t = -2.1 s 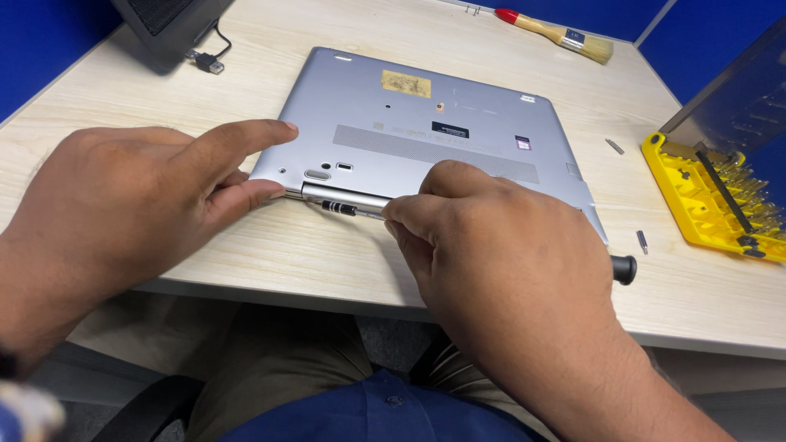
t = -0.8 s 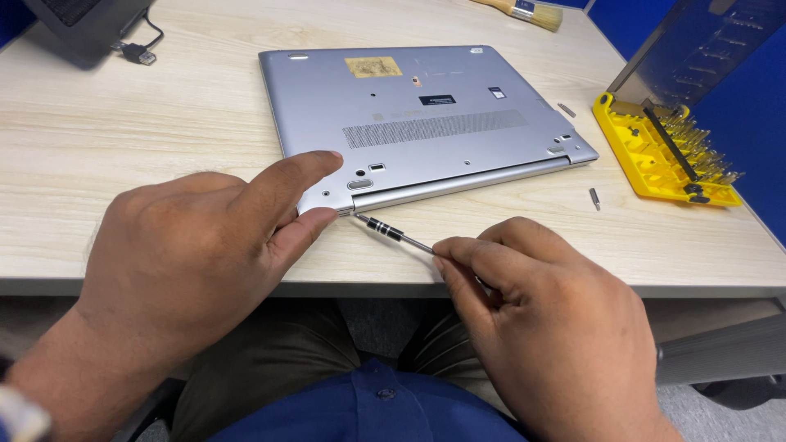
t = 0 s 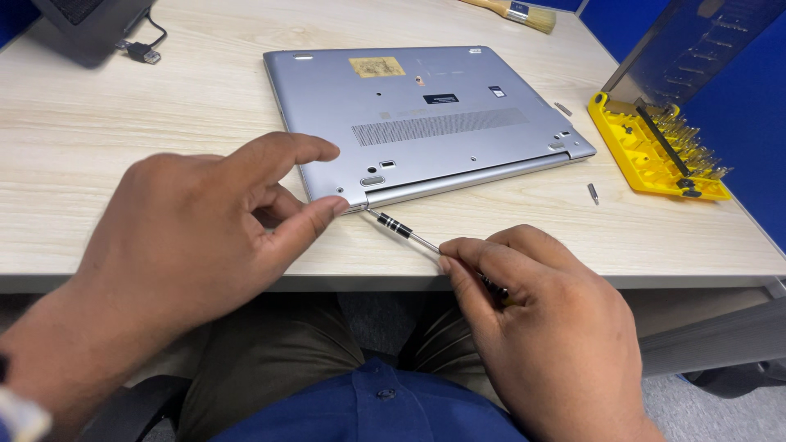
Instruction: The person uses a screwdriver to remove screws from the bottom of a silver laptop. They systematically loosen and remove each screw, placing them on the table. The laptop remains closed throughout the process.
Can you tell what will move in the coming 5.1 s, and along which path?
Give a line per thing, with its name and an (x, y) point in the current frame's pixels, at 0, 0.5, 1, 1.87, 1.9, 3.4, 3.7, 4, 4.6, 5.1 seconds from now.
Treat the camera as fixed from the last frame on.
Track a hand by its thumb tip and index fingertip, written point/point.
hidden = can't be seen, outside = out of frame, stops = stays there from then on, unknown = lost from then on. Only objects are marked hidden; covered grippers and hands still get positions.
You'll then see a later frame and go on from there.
silver laptop: (421, 119) (421, 119) (427, 119) (423, 121) (425, 121) (378, 174) (376, 145) (375, 125) (395, 98) (394, 96)
screwdriver with yellow and black handle: (424, 242) (422, 240) (416, 248) (404, 247) (404, 247) (520, 269) (525, 217) (530, 210) (549, 215) (532, 249)
left hand: (329, 213)/(323, 155) (291, 26)/(276, 16) (288, 29)/(277, 22) (312, 209)/(290, 194) (313, 208)/(292, 194) (412, 339)/(398, 197) (445, 280)/(431, 184) (453, 263)/(484, 228) (449, 249)/(473, 220) (447, 247)/(474, 218)
right hand: (447, 268)/(450, 254) (443, 266)/(447, 256) (437, 275)/(439, 257) (426, 272)/(427, 254) (426, 271)/(427, 253) (552, 277)/(537, 254) (551, 228)/(547, 210) (549, 220)/(552, 204) (567, 226)/(572, 213) (558, 262)/(560, 246)

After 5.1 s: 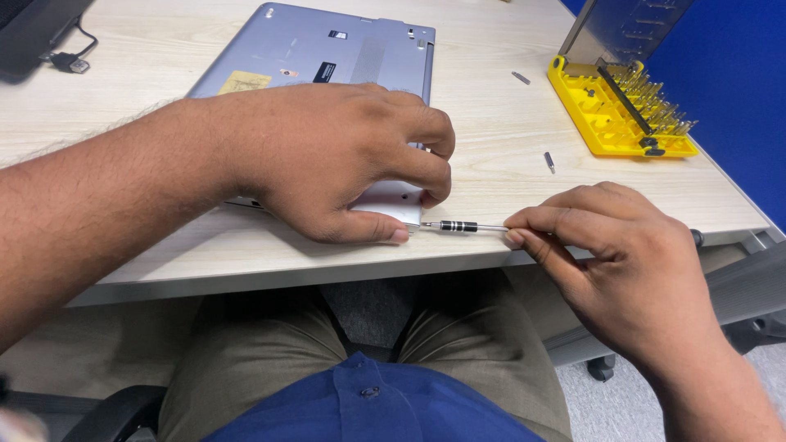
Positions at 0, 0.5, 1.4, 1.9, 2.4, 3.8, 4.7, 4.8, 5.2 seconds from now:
silver laptop: (322, 77) (324, 81) (314, 120) (314, 120) (305, 99) (343, 42) (346, 140) stops
screwdriver with yellow and black handle: (491, 228) (496, 232) (491, 239) (488, 244) (485, 255) (529, 212) (511, 216) (514, 213) (526, 211)
small metal screwdriver bit: (521, 77) (521, 77) (521, 77) (521, 77) (521, 77) (521, 77) (541, 60) (544, 57) (427, 101)
left hand: (397, 233)/(426, 201) (400, 234)/(423, 200) (231, 78)/(199, 30) (166, 24)/(182, 31) (380, 245)/(370, 217) (465, 174)/(468, 173) (502, 73)/(499, 75) (533, 63)/(523, 66) (448, 111)/(436, 126)
right hand: (517, 240)/(520, 223) (522, 245)/(526, 230) (516, 255)/(517, 233) (516, 265)/(509, 241) (505, 271)/(512, 257) (547, 227)/(556, 215) (532, 229)/(536, 224) (534, 225)/(539, 219) (537, 221)/(552, 215)

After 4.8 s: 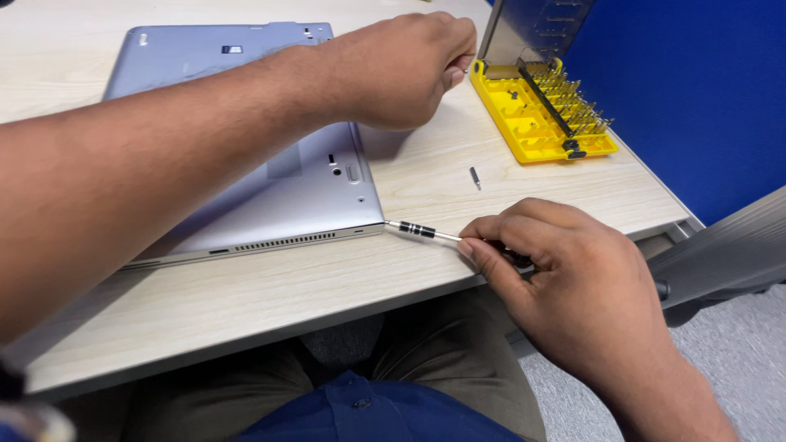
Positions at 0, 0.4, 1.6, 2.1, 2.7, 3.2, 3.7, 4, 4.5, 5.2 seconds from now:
silver laptop: (252, 178) (252, 178) (222, 140) stops
screwdriver with yellow and black handle: (447, 237) (457, 235) (452, 234) (455, 235) (465, 229) (418, 263) (406, 274) (414, 282) (415, 275) (398, 271)
small metal screwdriver bit: (467, 70) (320, 142) hidden hidden hidden hidden hidden hidden hidden hidden
left hand: (458, 75)/(450, 78) (345, 151)/(342, 163) (338, 247)/(324, 261) (334, 250)/(294, 275) (333, 246)/(292, 276) (335, 250)/(295, 273) (335, 250)/(299, 271) (336, 249)/(309, 269) (341, 249)/(311, 263) (340, 246)/(311, 259)
right hand: (466, 249)/(473, 240) (467, 246)/(484, 236) (468, 249)/(480, 235) (472, 250)/(483, 235) (486, 249)/(501, 232) (436, 288)/(450, 266) (423, 310)/(443, 299) (424, 321)/(448, 313) (425, 304)/(451, 307) (405, 298)/(437, 294)

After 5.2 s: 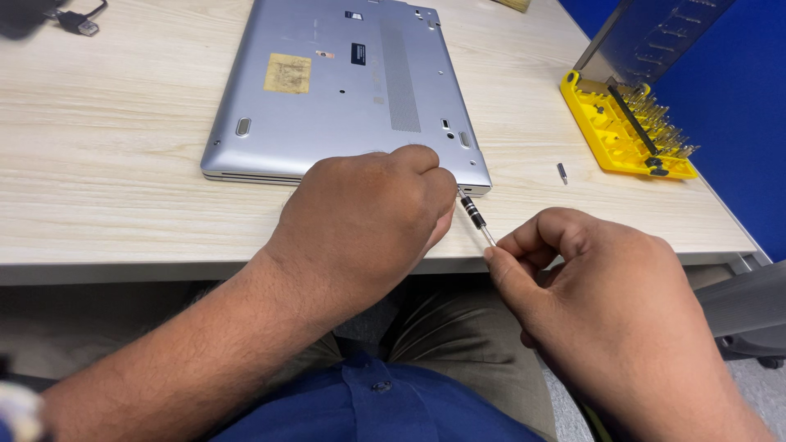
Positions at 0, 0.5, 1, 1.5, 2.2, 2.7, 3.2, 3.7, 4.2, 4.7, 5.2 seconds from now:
screwdriver with yellow and black handle: (488, 236) (480, 232) (476, 219) (467, 201) (465, 191) stops
left hand: (447, 202)/(417, 210) (444, 204)/(419, 211) (453, 222)/(424, 214) (450, 217)/(424, 213) (445, 197)/(410, 204) (412, 185)/(377, 209) (386, 186)/(346, 205) (380, 181)/(343, 205) (384, 184)/(355, 199) (387, 188)/(356, 207) (404, 191)/(375, 206)
right hand: (495, 259)/(519, 263) (479, 247)/(482, 266) (454, 227)/(481, 258) (469, 208)/(471, 255) (467, 202)/(467, 251) (464, 200)/(465, 250) stops

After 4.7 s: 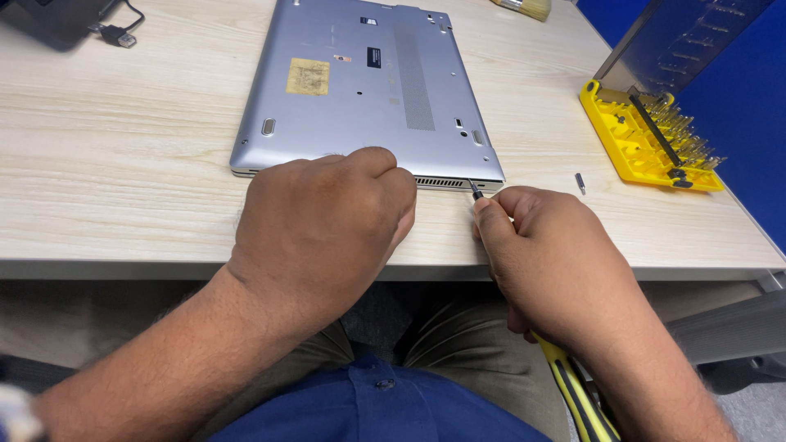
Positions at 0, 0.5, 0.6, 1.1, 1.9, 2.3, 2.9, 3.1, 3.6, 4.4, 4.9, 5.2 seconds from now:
screwdriver with yellow and black handle: (478, 196) (480, 197) (479, 197) (478, 197) (478, 199) (477, 197) (478, 196) (476, 197) (477, 198) (402, 193) stops
left hand: (405, 198)/(375, 216) (422, 200)/(393, 215) (421, 199)/(390, 216) (414, 193)/(381, 210) (412, 189)/(377, 208) (394, 182)/(368, 208) (373, 181)/(350, 203) (372, 182)/(346, 206) (373, 181)/(346, 214) (375, 180)/(346, 203) (382, 185)/(354, 203) (384, 182)/(356, 199)
right hand: (477, 206)/(481, 257) (477, 208)/(482, 259) (477, 208)/(482, 259) (478, 207)/(481, 260) (478, 209)/(477, 249) (477, 205)/(477, 251) (477, 206)/(475, 253) (476, 207)/(474, 250) (479, 208)/(483, 251) (407, 204)/(428, 240) (411, 202)/(426, 235) (401, 200)/(428, 232)

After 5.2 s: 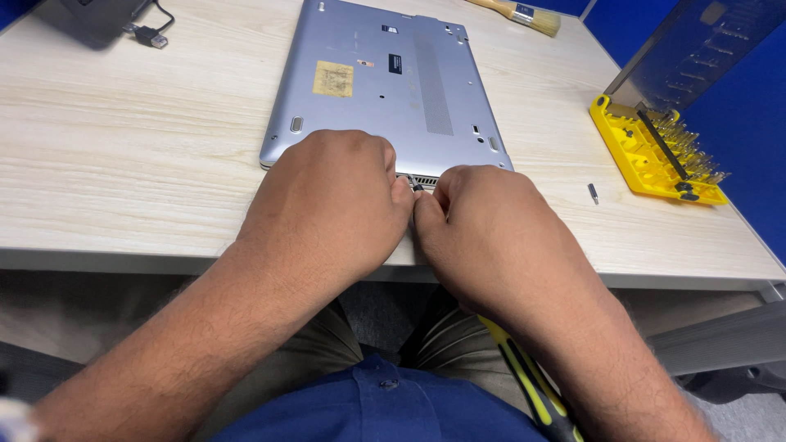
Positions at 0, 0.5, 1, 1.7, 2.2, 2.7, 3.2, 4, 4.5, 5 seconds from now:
silver laptop: (388, 97) (389, 92) (390, 84) (395, 91) (401, 100) (401, 101) (404, 101) (405, 101) (403, 101) (389, 126)
screwdriver with yellow and black handle: (419, 188) (414, 179) (416, 174) (429, 185) (439, 203) (426, 202) (419, 199) (417, 203) (395, 212) (512, 187)
left hand: (403, 183)/(375, 198) (398, 175)/(371, 191) outside/(289, 22) outside/(289, 12) outside/(285, 25) outside/(284, 17) outside/(285, 20) outside/(285, 20) outside/(281, 20) (214, 36)/(199, 54)
right hand: (420, 200)/(444, 233) (422, 186)/(433, 236) (417, 177)/(434, 235) (431, 188)/(447, 228) (443, 205)/(459, 233) (427, 206)/(446, 240) (420, 206)/(441, 235) (416, 203)/(433, 259) (399, 224)/(426, 268) (515, 202)/(502, 236)

